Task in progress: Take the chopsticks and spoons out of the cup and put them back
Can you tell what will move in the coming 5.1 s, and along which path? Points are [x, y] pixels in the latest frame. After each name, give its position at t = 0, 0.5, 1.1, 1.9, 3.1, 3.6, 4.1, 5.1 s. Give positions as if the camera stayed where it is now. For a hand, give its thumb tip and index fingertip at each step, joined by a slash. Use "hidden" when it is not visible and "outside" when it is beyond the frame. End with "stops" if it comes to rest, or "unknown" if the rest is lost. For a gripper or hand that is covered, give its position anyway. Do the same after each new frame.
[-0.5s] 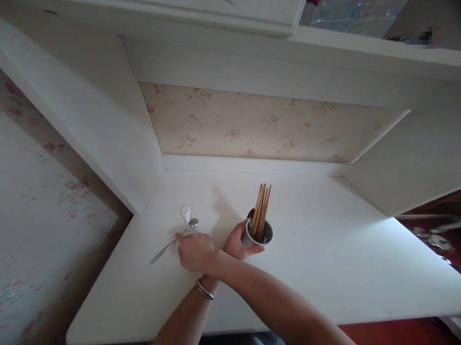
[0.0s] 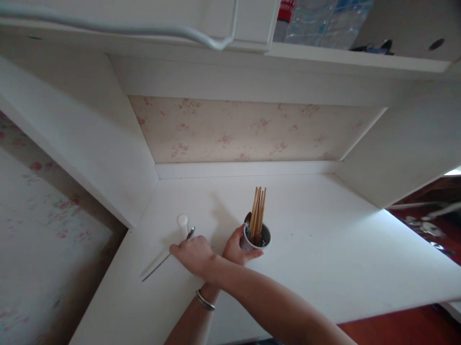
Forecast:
perforated metal utensil cup: hidden hidden [257, 239] [257, 239] hidden hidden [263, 239] [307, 210]
long metal spoon: [169, 254] [258, 232] [269, 218] [332, 195] stops
white ceramic soup spoon: [183, 223] [183, 223] [183, 223] [183, 223] [213, 210] [258, 217] [255, 233] [312, 200]
right hand: [181, 253]/[178, 253] [263, 226]/[263, 220] [270, 223]/[264, 220] [254, 248]/[263, 222] unknown

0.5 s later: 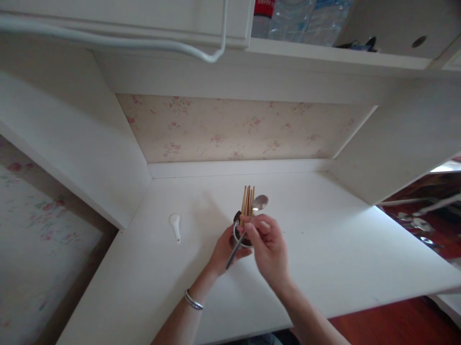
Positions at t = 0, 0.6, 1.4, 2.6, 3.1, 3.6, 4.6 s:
perforated metal utensil cup: hidden [246, 237] [247, 238] hidden hidden [253, 237] [298, 208]
long metal spoon: [246, 231] [260, 217] [320, 193] stops
white ceramic soup spoon: [175, 225] [175, 225] [175, 225] [204, 209] [248, 216] [245, 232] [302, 198]
right hand: [248, 225]/[250, 218] [259, 221]/[254, 219] [243, 247]/[253, 220] unknown

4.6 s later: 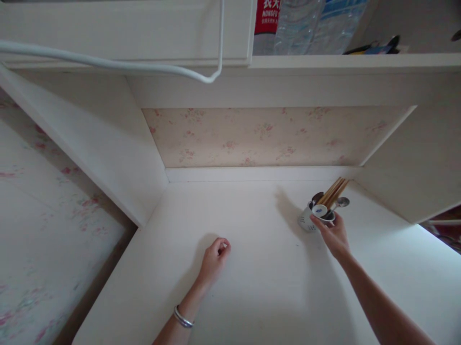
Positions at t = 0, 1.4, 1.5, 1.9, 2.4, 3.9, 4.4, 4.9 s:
left hand: [230, 246]/[230, 247] [236, 249]/[230, 254] [240, 249]/[234, 256] [236, 252]/[231, 256] [236, 252]/[232, 257] [239, 257]/[234, 265] stops
right hand: [310, 216]/[324, 209] [280, 239]/[281, 251] [254, 242]/[255, 257] [237, 246]/[238, 258] [237, 246]/[237, 258] [243, 257]/[239, 256] [242, 258]/[242, 271] [242, 258]/[241, 269]

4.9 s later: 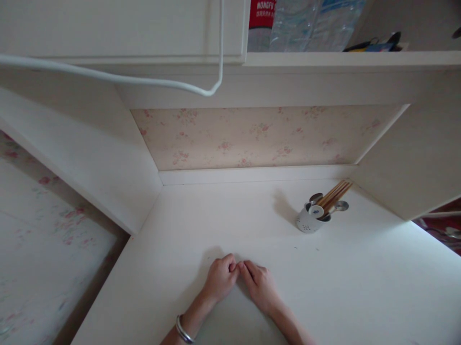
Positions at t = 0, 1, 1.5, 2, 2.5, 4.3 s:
perforated metal utensil cup: [310, 219] [310, 219] [310, 219] [310, 219] [310, 219] [297, 224]
left hand: [238, 264]/[232, 272] [237, 265]/[231, 273] [237, 266]/[231, 274] [237, 267]/[231, 274] [237, 267]/[232, 274] [231, 249]/[229, 241]
right hand: [241, 266]/[241, 277] [241, 266]/[240, 278] [241, 266]/[240, 278] [241, 266]/[240, 278] [241, 267]/[240, 279] [287, 223]/[296, 215]

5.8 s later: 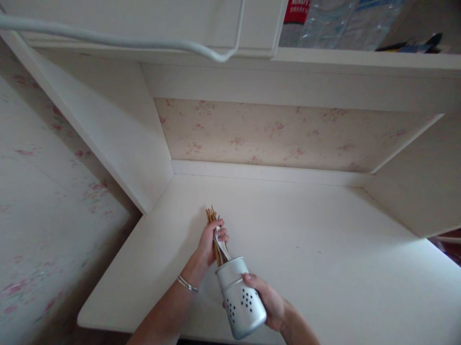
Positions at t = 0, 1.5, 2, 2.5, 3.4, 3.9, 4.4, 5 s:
perforated metal utensil cup: [241, 297] [262, 293] [259, 268] [245, 226] [232, 184] stops
bunch of wooden chopsticks: [215, 237] hidden [196, 197] stops
right hand: [245, 274]/[228, 286] [271, 278]/[249, 298] [266, 262]/[254, 257] unknown

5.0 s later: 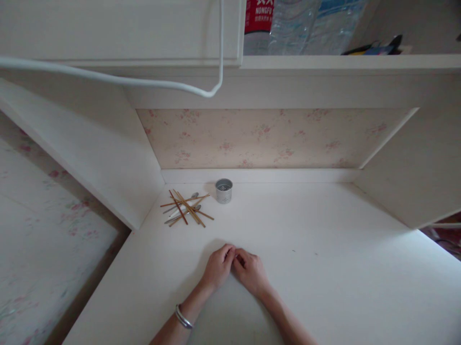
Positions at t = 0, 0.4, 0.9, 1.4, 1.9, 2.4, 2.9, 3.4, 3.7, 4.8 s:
perforated metal utensil cup: [224, 191] [224, 191] [224, 191] [224, 191] [224, 191] [224, 191] [228, 191] [251, 229] [252, 234] [252, 234]
bunch of wooden chopsticks: [185, 207] [185, 207] [185, 207] [189, 209] [192, 248] [187, 253] [183, 252] stops
short metal spoon: [189, 212] [189, 212] hidden hidden hidden [187, 255] [180, 257] stops
long metal spoon: [185, 201] [185, 201] [185, 201] [189, 215] [194, 230] [191, 233] [187, 233] stops
single wooden chopstick: hidden hidden hidden hidden [208, 258] [209, 264] [213, 266] [213, 266] [213, 266] [206, 239]
left hand: [234, 249]/[239, 255] [234, 249]/[238, 254] [205, 209]/[207, 208] [200, 202]/[199, 197] [203, 240]/[204, 228] [198, 242]/[197, 232] [190, 247]/[193, 240] [191, 246]/[194, 241] [192, 247]/[194, 241] [202, 284]/[205, 280]
right hand: [235, 258]/[230, 258] [235, 258]/[230, 258] [233, 256]/[230, 259] [234, 252]/[231, 256] [232, 256]/[230, 259] [225, 208]/[228, 196] [232, 195]/[232, 193] [258, 238]/[256, 232] [258, 251]/[257, 238] [214, 257]/[209, 253]

